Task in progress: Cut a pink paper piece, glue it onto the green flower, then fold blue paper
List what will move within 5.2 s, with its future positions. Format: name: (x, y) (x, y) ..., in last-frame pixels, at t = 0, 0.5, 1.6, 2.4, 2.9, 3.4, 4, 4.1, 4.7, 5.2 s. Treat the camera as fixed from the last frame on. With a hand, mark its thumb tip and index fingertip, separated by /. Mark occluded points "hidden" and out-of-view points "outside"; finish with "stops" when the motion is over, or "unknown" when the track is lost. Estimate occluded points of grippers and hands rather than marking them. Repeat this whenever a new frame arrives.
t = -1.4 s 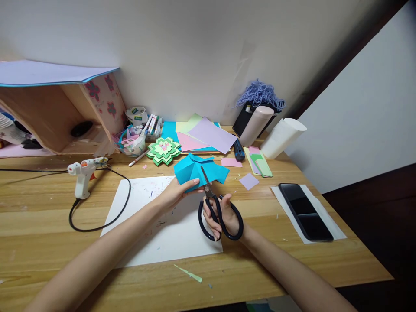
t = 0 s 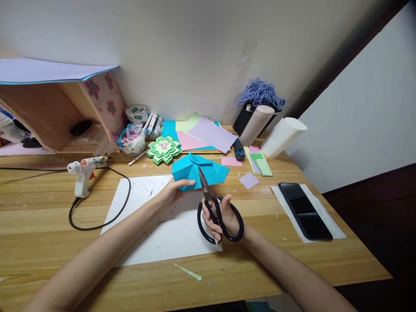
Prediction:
black-handled scissors: (213, 203) (212, 204) (234, 179) (240, 180) (222, 190) (210, 205) (209, 209) (208, 209) (210, 200) (213, 193)
folded blue paper: (193, 171) (192, 171) (166, 200) (212, 172) (195, 170) (170, 165) (168, 168) (169, 168) (177, 164) (184, 163)
left hand: (195, 181)/(199, 169) (191, 181)/(193, 175) (171, 192)/(156, 190) (183, 165)/(181, 183) (197, 178)/(190, 188) (169, 166)/(157, 175) (172, 171)/(163, 179) (173, 172)/(164, 181) (184, 169)/(183, 189) (191, 172)/(194, 189)
right hand: (228, 193)/(207, 216) (226, 193)/(208, 218) (214, 184)/(223, 183) (219, 178)/(226, 178) (213, 184)/(209, 191) (224, 192)/(203, 222) (220, 205)/(205, 225) (218, 206)/(206, 224) (196, 215)/(212, 209) (198, 211)/(216, 197)

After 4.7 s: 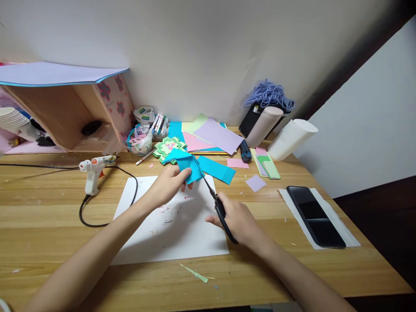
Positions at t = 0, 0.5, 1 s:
left hand: (191, 170)/(190, 189) (199, 172)/(201, 189) (197, 171)/(192, 193)
right hand: (203, 216)/(218, 210) (205, 212)/(223, 198) (230, 203)/(217, 213)

